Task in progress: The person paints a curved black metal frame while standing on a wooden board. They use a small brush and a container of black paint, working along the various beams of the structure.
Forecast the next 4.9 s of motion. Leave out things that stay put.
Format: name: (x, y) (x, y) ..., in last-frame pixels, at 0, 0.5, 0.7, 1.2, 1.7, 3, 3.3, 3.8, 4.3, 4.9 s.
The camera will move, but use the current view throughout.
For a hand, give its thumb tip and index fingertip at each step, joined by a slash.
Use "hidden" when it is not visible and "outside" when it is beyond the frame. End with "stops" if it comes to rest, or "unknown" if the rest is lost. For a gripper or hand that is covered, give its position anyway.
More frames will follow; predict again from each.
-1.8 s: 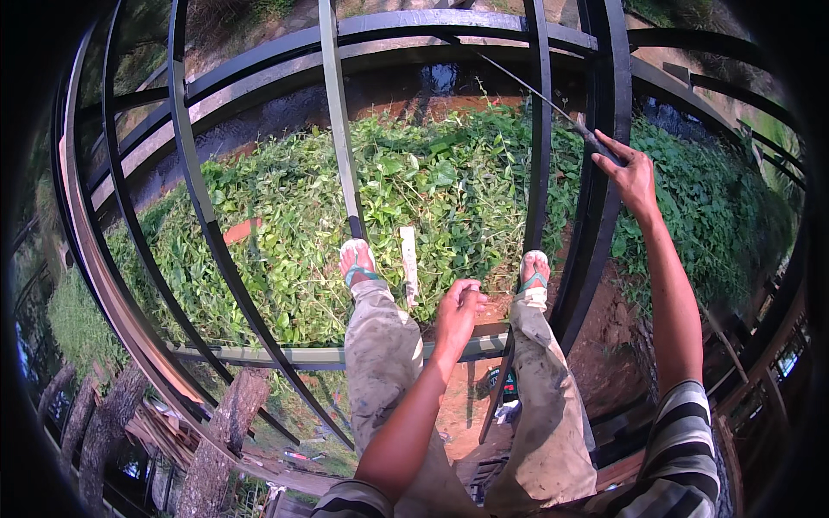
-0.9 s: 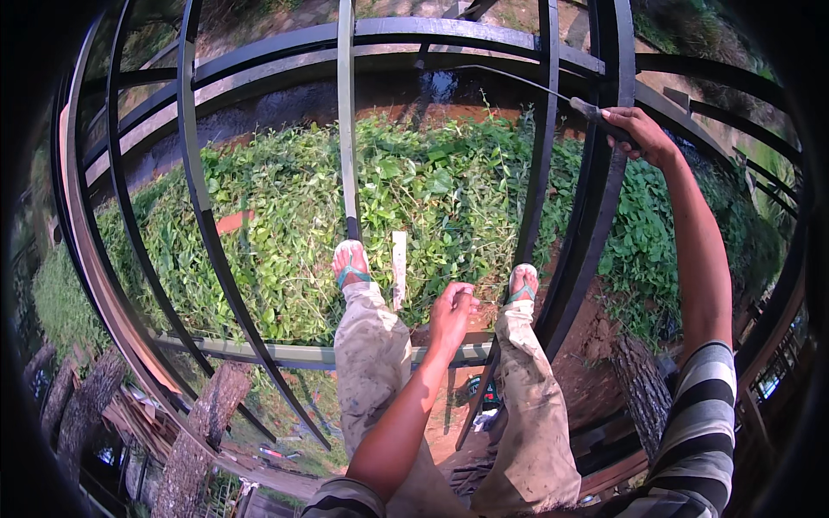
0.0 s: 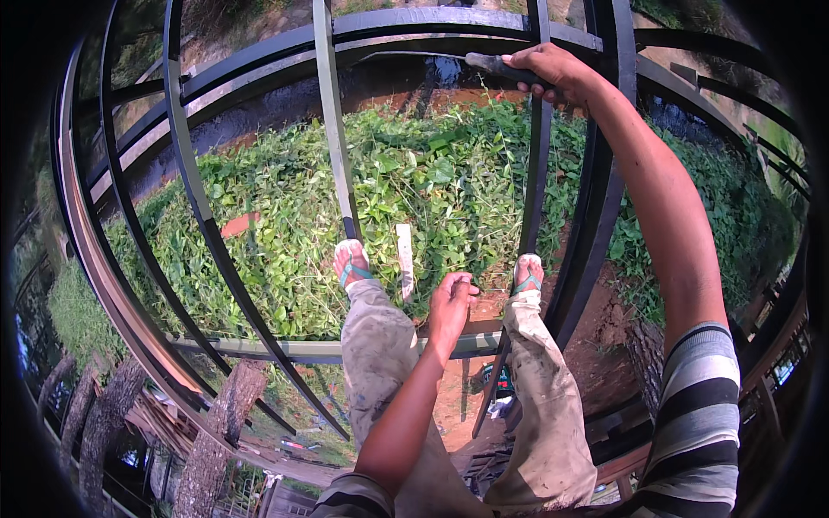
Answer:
long-handled mini paint roller: (447, 56) (562, 85) (435, 79) (340, 56) (324, 75) (308, 137) (385, 319) (574, 394) outside outside
left hand: (464, 279)/(471, 277) (473, 274)/(479, 270) (475, 274)/(480, 270) (463, 272)/(469, 268) (454, 267)/(462, 265) (313, 329)/(323, 324) (327, 414)/(334, 411) (531, 457)/(536, 459) (559, 452)/(562, 446) (566, 449)/(573, 442)
right hand: (509, 60)/(515, 74) (672, 147)/(660, 144) (549, 101)/(536, 104) (388, 39)/(409, 43) (373, 60)/(391, 64) (370, 156)/(374, 165) (494, 398)/(497, 397) (684, 412)/(693, 401) outside/(668, 511) outside

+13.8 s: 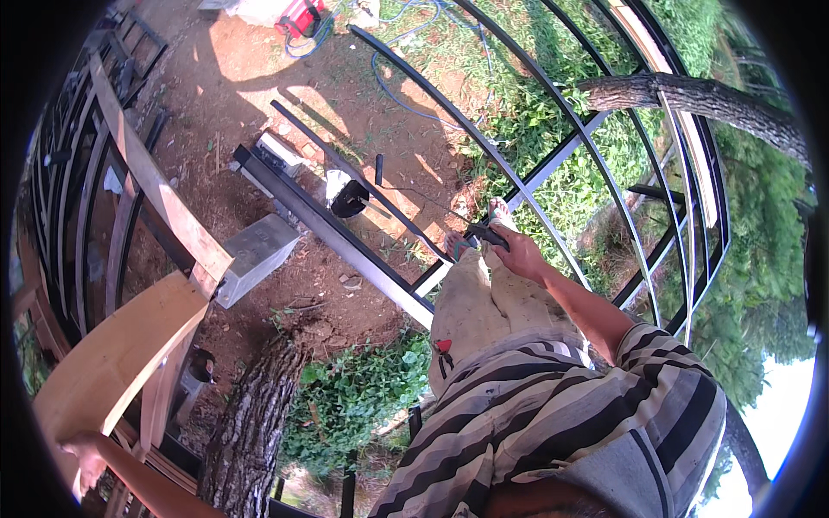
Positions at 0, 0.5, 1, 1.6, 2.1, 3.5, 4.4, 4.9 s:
long-handled mini paint roller: (440, 206) (610, 270) (614, 308) (607, 276) (599, 298) (546, 333) (565, 314) (577, 317)
right hand: (496, 248)/(493, 222) (608, 330)/(618, 315) (601, 344)/(608, 341) (588, 303)/(589, 306) (571, 310)/(576, 316) (519, 328)/(519, 336) (544, 315)/(545, 320) (558, 318)/(562, 324)

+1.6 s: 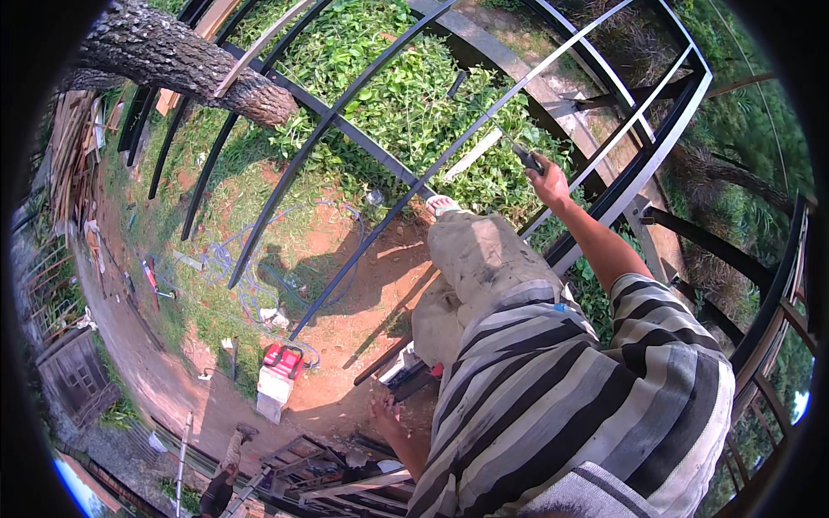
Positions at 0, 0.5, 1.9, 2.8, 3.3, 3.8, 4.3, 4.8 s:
long-handled mini paint roller: (495, 127) (528, 129) (575, 177) (559, 102) (563, 80) (567, 89) (587, 106) (624, 111)
left hand: (374, 399)/(374, 395) (357, 284)/(355, 278) (447, 138)/(446, 139) (484, 82)/(475, 91) (484, 85)/(475, 95) stops
right hand: (531, 172)/(538, 155) (541, 184)/(551, 168) (560, 224)/(571, 218) (558, 140)/(566, 135) (565, 112)/(572, 105) (568, 124)/(576, 117) (571, 114)/(571, 120) (621, 128)/(617, 126)

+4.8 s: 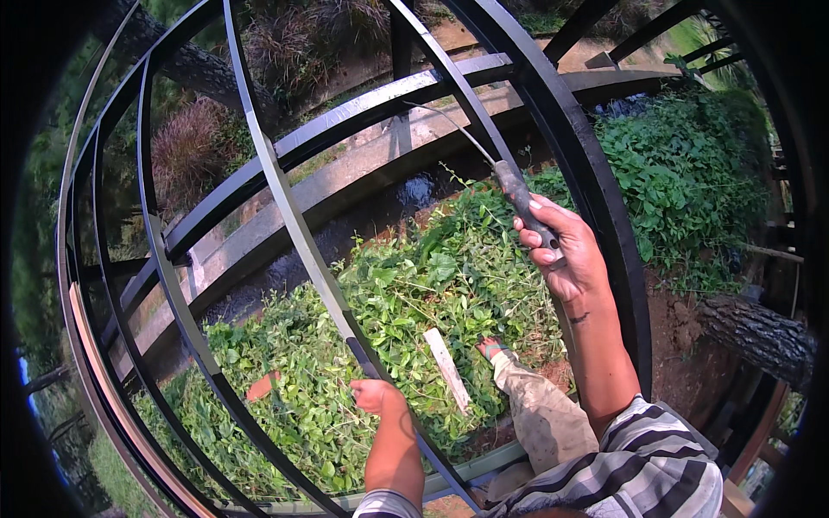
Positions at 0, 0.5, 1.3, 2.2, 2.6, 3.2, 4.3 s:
long-handled mini paint roller: (482, 150) (511, 147) (495, 182) (476, 206) (484, 213) (476, 173) (560, 227)
right hand: (534, 200)/(519, 193) (564, 192)/(550, 189) (534, 242)/(530, 228) (515, 265)/(517, 248) (505, 277)/(504, 264) (464, 223)/(453, 219) (588, 336)/(594, 313)

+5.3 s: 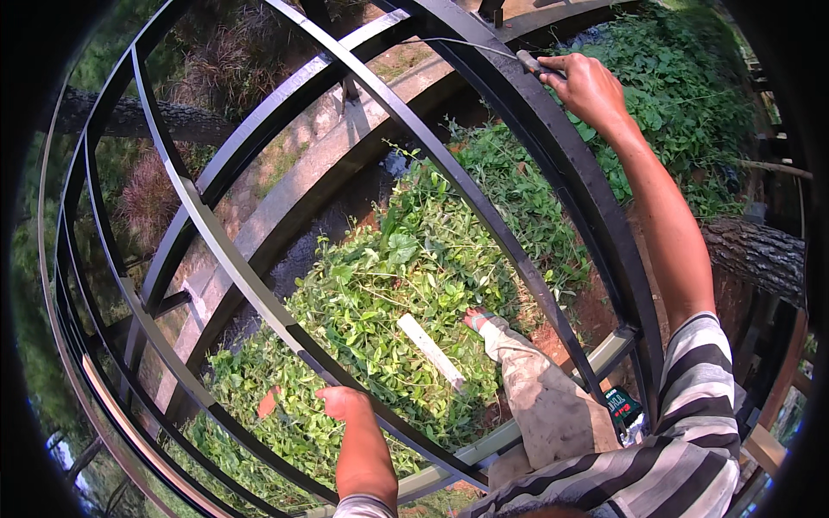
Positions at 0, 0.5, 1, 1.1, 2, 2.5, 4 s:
long-handled mini paint roller: (486, 49) (508, 67) (497, 122) (485, 105) (499, 114) (493, 89) (504, 99)
right hand: (551, 71)/(549, 56) (563, 118)/(562, 99) (535, 188)/(530, 174) (526, 167)/(520, 156) (538, 182)/(535, 169) (550, 145)/(549, 125) (556, 158)/(552, 136)

